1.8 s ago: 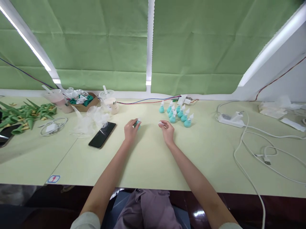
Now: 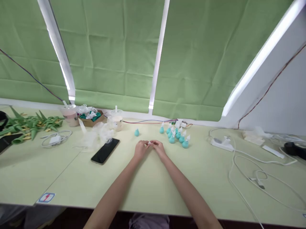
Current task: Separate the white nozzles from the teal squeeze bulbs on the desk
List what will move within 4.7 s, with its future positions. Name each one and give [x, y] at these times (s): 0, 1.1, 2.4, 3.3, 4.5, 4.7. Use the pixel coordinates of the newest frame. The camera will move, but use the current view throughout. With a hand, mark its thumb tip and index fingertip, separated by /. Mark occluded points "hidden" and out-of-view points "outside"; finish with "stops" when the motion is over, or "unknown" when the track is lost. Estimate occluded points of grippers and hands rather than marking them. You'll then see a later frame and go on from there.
right hand: [150, 142]/[150, 142] [150, 139]/[149, 139] [151, 140]/[150, 139] [152, 141]/[152, 141] [157, 143]/[156, 141] [158, 143]/[155, 141]

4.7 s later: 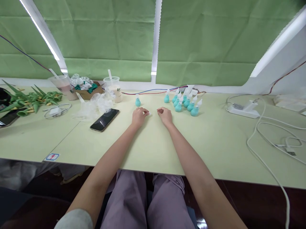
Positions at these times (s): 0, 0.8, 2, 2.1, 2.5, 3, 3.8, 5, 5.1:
teal squeeze bulb: [138, 102] [138, 102] [138, 102] [138, 102] [137, 104] [135, 104] [146, 111] stops
white nozzle tip: [149, 114] hidden [151, 103] stops
translucent white nozzle collar: [137, 97] [137, 97] [137, 97] [137, 97] [137, 99] [137, 100] [150, 109] stops
left hand: [148, 113]/[149, 113] [150, 99]/[152, 100] [132, 105]/[134, 102] [132, 105]/[134, 103] [132, 106]/[135, 103] [136, 105]/[133, 100] [148, 111]/[148, 111] [148, 110]/[149, 108] [147, 109]/[148, 108]
right hand: [160, 113]/[156, 111] [160, 110]/[158, 108] [156, 104]/[155, 101] [156, 105]/[155, 101] [158, 98]/[156, 95] [135, 98]/[134, 95] [150, 107]/[149, 108] [153, 106]/[151, 108] [152, 106]/[150, 108]

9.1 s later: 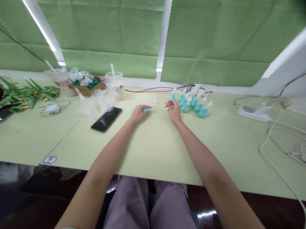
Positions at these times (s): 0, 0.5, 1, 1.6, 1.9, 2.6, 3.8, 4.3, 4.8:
teal squeeze bulb: [146, 110] [145, 110] [145, 109] [145, 108] [145, 107] [144, 106] [138, 106] [134, 102] [134, 102]
translucent white nozzle collar: [153, 110] [152, 109] [152, 109] [152, 107] [151, 105] [148, 104] [157, 75] [148, 100] [150, 100]
left hand: [150, 111]/[152, 109] [149, 110]/[150, 108] [149, 110]/[150, 108] [148, 108]/[149, 105] [148, 107]/[148, 104] [147, 106]/[146, 108] [138, 101]/[138, 106] [135, 100]/[135, 100] [136, 101]/[135, 99]
right hand: [166, 103]/[166, 104] [164, 105]/[163, 104] [165, 100]/[163, 98] [165, 103]/[164, 101] [162, 97]/[161, 96] [146, 105]/[147, 101] [153, 78]/[150, 76] [149, 101]/[148, 100] [153, 94]/[151, 91]

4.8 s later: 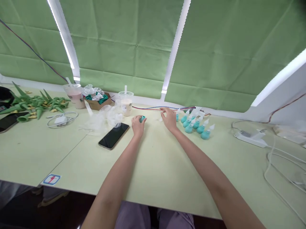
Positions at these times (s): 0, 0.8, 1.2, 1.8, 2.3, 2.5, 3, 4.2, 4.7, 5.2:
teal squeeze bulb: [142, 119] [148, 114] stops
teal squeeze bulb: [189, 129] [189, 129] [191, 126] [176, 128] [162, 132] [160, 137] [161, 137] [152, 128] stops
white nozzle tip: [193, 122] hidden hidden [171, 127] [161, 125] [163, 128] [167, 129] [154, 119] [157, 119] [158, 121]
left hand: [145, 119]/[144, 117] [149, 113]/[148, 111] [149, 114]/[148, 111] [156, 120]/[155, 113] [166, 128]/[165, 125] [166, 128]/[163, 133] [166, 130]/[168, 135] [154, 123]/[154, 122] [155, 124]/[154, 122] [157, 126]/[156, 123]
right hand: [161, 114]/[159, 111] [193, 122]/[199, 117] [194, 122]/[195, 118] [179, 128]/[178, 126] [167, 131]/[164, 126] [170, 130]/[167, 128] [170, 130]/[167, 129] [174, 125]/[172, 127] [172, 123]/[170, 123] [171, 120]/[170, 118]

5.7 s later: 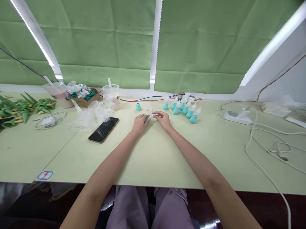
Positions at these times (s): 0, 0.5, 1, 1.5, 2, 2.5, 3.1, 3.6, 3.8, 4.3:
teal squeeze bulb: [147, 119] [147, 120] [135, 111] stops
white nozzle tip: [152, 116] [153, 117] [156, 111] [157, 111] [157, 111] [150, 115] stops
left hand: [150, 120]/[150, 117] [150, 120]/[150, 119] [136, 107]/[135, 105] [137, 107]/[136, 106] [139, 106]/[135, 101] [151, 117]/[148, 112] [149, 116]/[150, 114] stops
right hand: [153, 116]/[152, 113] [155, 115]/[154, 114] [157, 113]/[154, 111] [157, 113]/[155, 112] [159, 110]/[159, 110] [152, 114]/[152, 116] [151, 115]/[149, 113] stops

